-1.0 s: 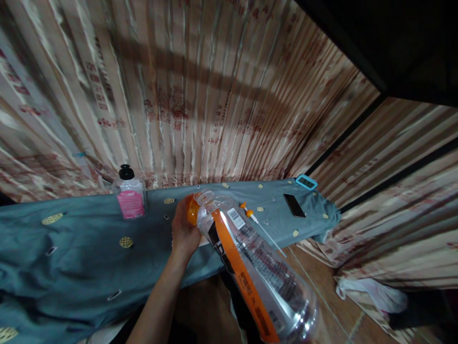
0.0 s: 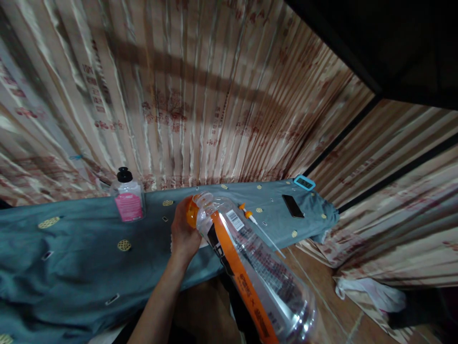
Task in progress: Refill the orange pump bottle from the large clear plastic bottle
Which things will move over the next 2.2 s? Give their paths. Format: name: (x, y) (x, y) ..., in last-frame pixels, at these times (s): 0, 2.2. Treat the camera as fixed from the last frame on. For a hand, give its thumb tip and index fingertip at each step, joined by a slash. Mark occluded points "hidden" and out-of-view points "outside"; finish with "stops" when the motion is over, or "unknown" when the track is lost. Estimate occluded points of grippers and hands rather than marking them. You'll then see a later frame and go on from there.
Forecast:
right hand: (267, 274)/(264, 265) (257, 321)/(264, 279)

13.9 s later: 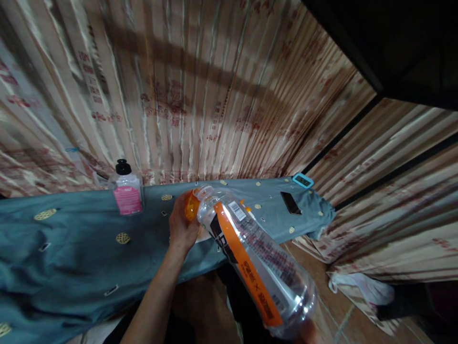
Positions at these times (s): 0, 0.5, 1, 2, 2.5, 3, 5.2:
right hand: (258, 295)/(263, 271) (261, 298)/(270, 261) (261, 295)/(269, 260) (265, 301)/(266, 257) (277, 307)/(268, 263) (271, 299)/(267, 260) (272, 302)/(264, 264)

